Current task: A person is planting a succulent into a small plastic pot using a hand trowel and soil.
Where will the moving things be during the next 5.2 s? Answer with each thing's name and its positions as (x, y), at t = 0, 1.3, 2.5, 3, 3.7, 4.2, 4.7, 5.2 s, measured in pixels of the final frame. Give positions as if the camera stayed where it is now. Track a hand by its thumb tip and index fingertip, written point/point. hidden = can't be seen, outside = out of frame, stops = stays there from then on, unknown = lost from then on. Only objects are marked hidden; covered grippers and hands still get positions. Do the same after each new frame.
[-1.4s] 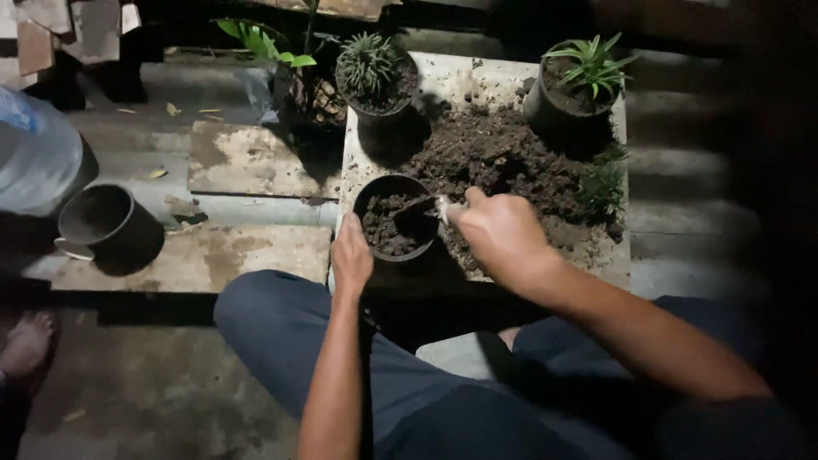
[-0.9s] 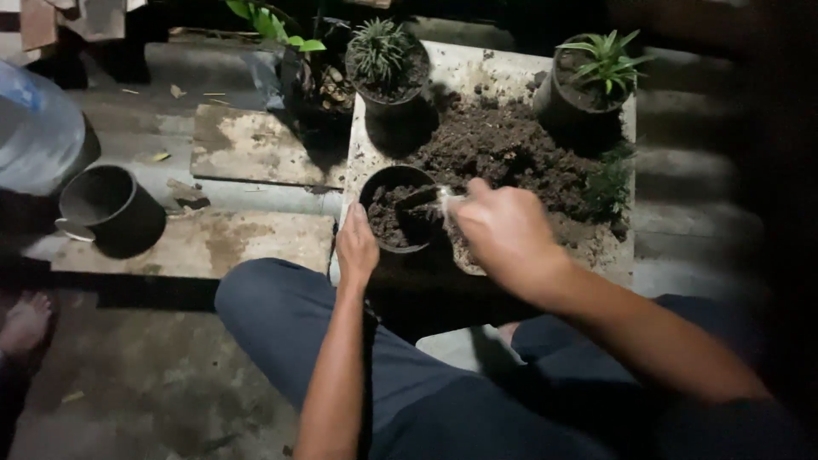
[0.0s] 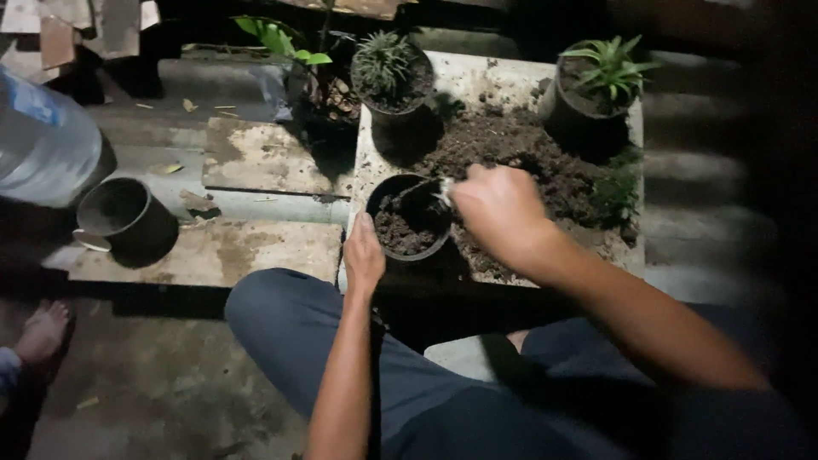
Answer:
hand trowel with green neck: (441, 190) (428, 209) (426, 200) (457, 197) (502, 179) (550, 303) (513, 271) (522, 265)
right hand: (468, 191)/(476, 207) (443, 212)/(460, 222) (454, 196)/(453, 201) (493, 204)/(485, 205) (536, 210)/(532, 193) (600, 316)/(592, 311) (557, 273)/(553, 274) (563, 261)/(556, 267)

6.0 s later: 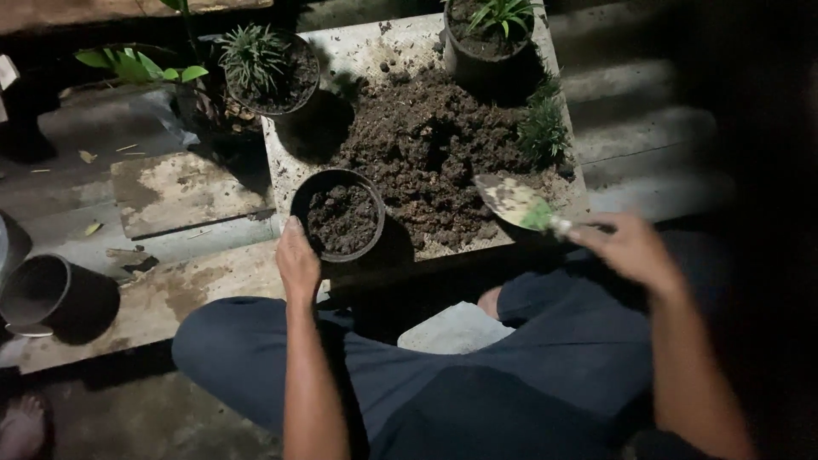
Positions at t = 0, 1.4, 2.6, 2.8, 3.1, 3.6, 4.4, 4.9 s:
hand trowel with green neck: (539, 217) (488, 200) (390, 176) (372, 208) (361, 199) (364, 206) (297, 208) (314, 221)
right hand: (569, 236)/(576, 228) (513, 231)/(522, 222) (438, 208)/(412, 184) (422, 210)/(400, 203) (400, 193)/(411, 200) (377, 174)/(403, 180) (319, 168)/(328, 169) (309, 177)/(316, 185)

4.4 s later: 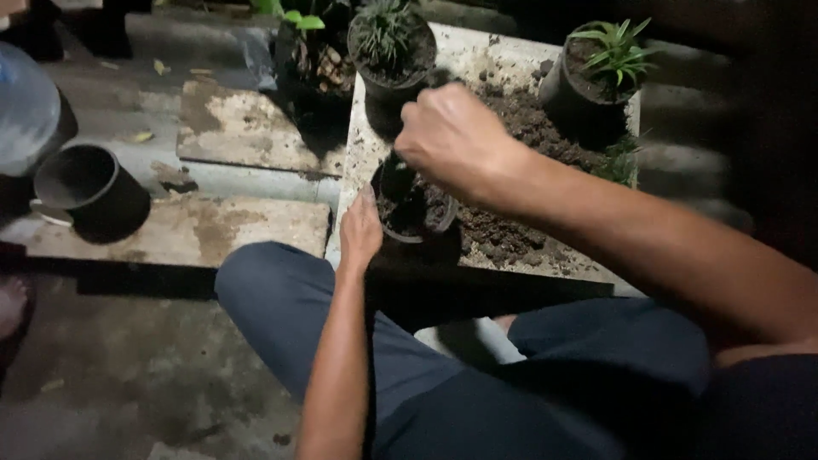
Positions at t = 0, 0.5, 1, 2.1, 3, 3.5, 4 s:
hand trowel with green neck: (397, 172) (413, 189) (407, 191) (438, 171) hidden hidden (408, 196)
right hand: (433, 142)/(440, 145) (425, 146)/(427, 156) (419, 141)/(429, 156) (468, 139)/(479, 149) (461, 151)/(475, 164) (458, 152)/(468, 166) (429, 149)/(429, 159)

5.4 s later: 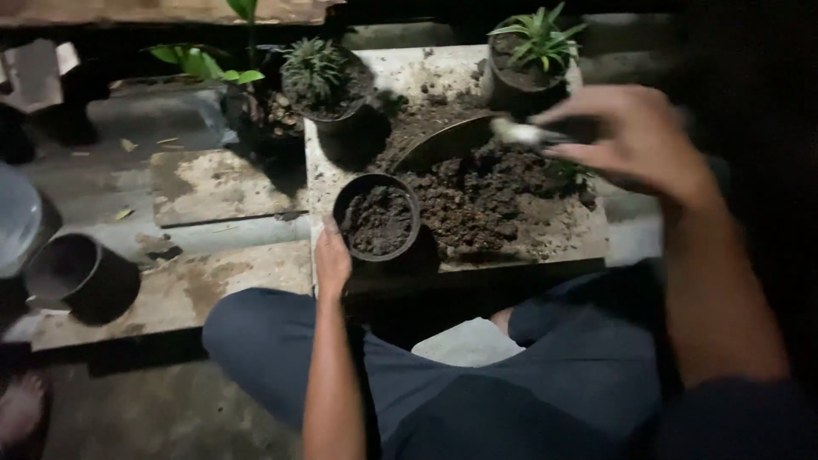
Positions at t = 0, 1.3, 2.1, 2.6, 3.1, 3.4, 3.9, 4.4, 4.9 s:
hand trowel with green neck: (498, 128) (564, 215) (564, 215) (564, 215) (564, 215) (564, 215) (564, 215) (563, 219) (604, 206)
small spiky blue-green succulent: hidden (573, 157) (593, 148) (607, 134) (376, 180) (363, 195) (373, 197) (370, 200) (364, 201)
left hand: (328, 222)/(342, 225) (325, 237)/(315, 218) (321, 222)/(325, 218) (327, 226)/(330, 222) (303, 215)/(311, 196) (348, 236)/(322, 194) (383, 231)/(355, 187) (386, 226)/(344, 191) (362, 229)/(339, 196)
right hand: (557, 160)/(542, 122) (558, 171)/(583, 142) (586, 165)/(605, 128) (624, 143)/(633, 114) (389, 206)/(383, 166) (378, 216)/(373, 170) (408, 214)/(401, 148) (595, 248)/(593, 215) (628, 234)/(632, 221)

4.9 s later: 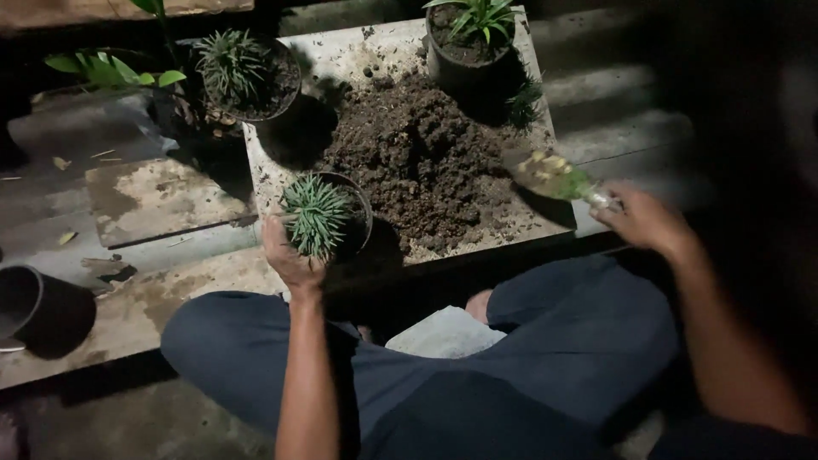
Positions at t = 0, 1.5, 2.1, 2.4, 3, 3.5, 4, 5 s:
hand trowel with green neck: (571, 184) (516, 181) (488, 200) (435, 212) (391, 222) (414, 213) (405, 219) (403, 182)
left hand: (315, 246)/(287, 212) (312, 221)/(299, 221) (325, 225)/(298, 225) (321, 223)/(309, 237) (329, 228)/(308, 234) (339, 232)/(323, 233) (333, 230)/(318, 230) (330, 224)/(299, 215)
right hand: (597, 211)/(601, 196) (529, 197)/(533, 192) (506, 220)/(511, 212) (454, 230)/(458, 225) (398, 257)/(403, 220) (426, 262)/(425, 218) (430, 270)/(425, 237) (447, 182)/(471, 184)

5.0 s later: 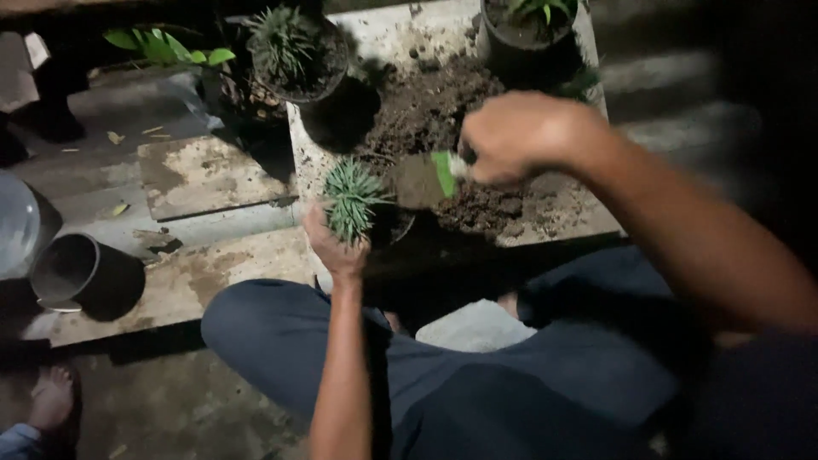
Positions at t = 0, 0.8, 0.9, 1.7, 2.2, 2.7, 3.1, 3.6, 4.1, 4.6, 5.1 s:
hand trowel with green neck: (442, 172) (569, 132) (541, 109) (528, 126) (538, 158) (556, 128) (537, 161) (635, 201) (557, 183) (527, 166) (539, 176)
right hand: (489, 174)/(514, 178) (573, 171)/(580, 141) (540, 148)/(542, 117) (530, 163)/(532, 143) (552, 199)/(546, 162) (569, 171)/(564, 137) (541, 204)/(543, 174) (613, 231)/(630, 219) (560, 217)/(565, 207) (533, 192)/(533, 181) (547, 195)/(550, 187)

